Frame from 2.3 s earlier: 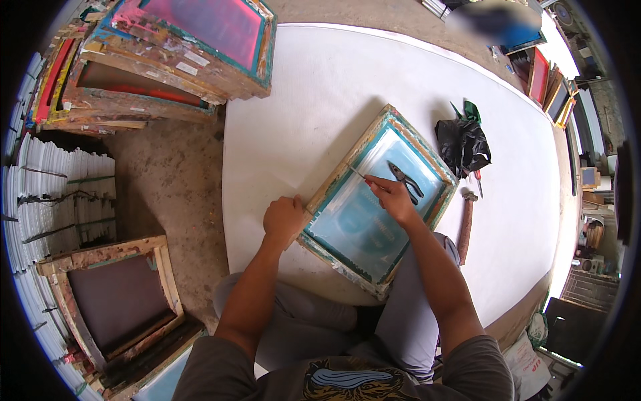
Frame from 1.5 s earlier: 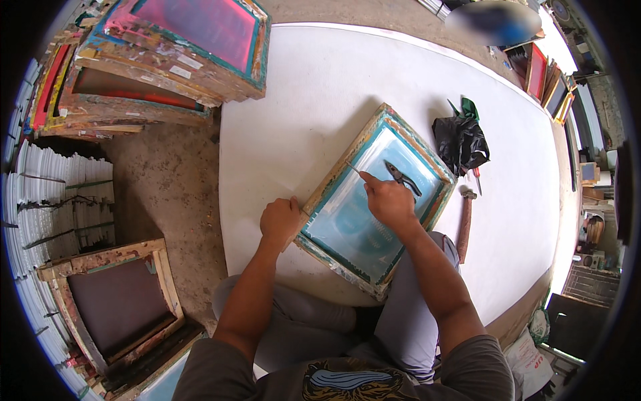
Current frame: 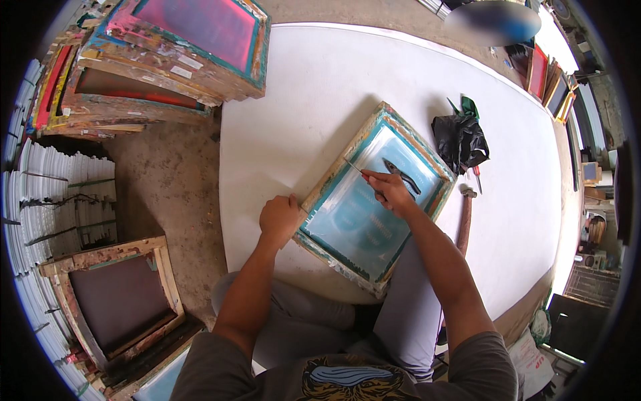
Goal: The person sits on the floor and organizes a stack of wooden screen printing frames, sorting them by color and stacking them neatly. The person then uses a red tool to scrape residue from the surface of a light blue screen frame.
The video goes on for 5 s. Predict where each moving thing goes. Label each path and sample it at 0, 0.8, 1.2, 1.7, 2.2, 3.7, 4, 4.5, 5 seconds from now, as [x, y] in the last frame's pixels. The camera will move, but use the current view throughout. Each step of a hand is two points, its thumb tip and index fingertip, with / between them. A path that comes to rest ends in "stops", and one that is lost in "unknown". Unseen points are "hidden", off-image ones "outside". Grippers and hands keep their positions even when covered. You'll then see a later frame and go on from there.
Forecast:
right hand: [368, 179]/[362, 174] [374, 177]/[368, 168] [372, 179]/[368, 170] [368, 179]/[365, 169] [369, 178]/[365, 167] [374, 173]/[372, 165] [371, 175]/[367, 166] [370, 175]/[369, 162] [376, 172]/[366, 171]

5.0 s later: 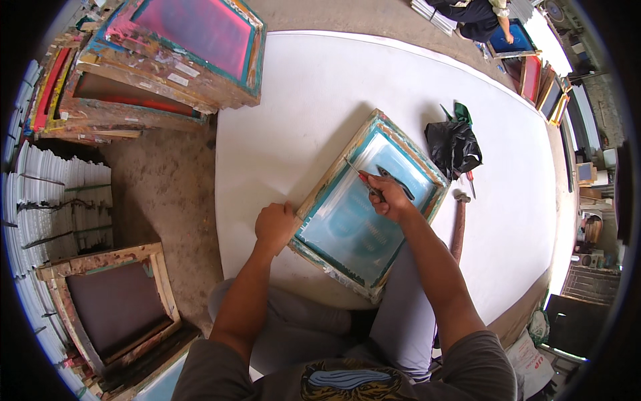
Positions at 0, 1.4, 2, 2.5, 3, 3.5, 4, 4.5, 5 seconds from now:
right hand: [370, 178]/[360, 177] [367, 180]/[365, 172] [371, 173]/[365, 169] [374, 173]/[371, 164] [373, 176]/[369, 166] [371, 173]/[366, 164] [370, 176]/[368, 163] [370, 172]/[369, 161] [375, 170]/[369, 166]

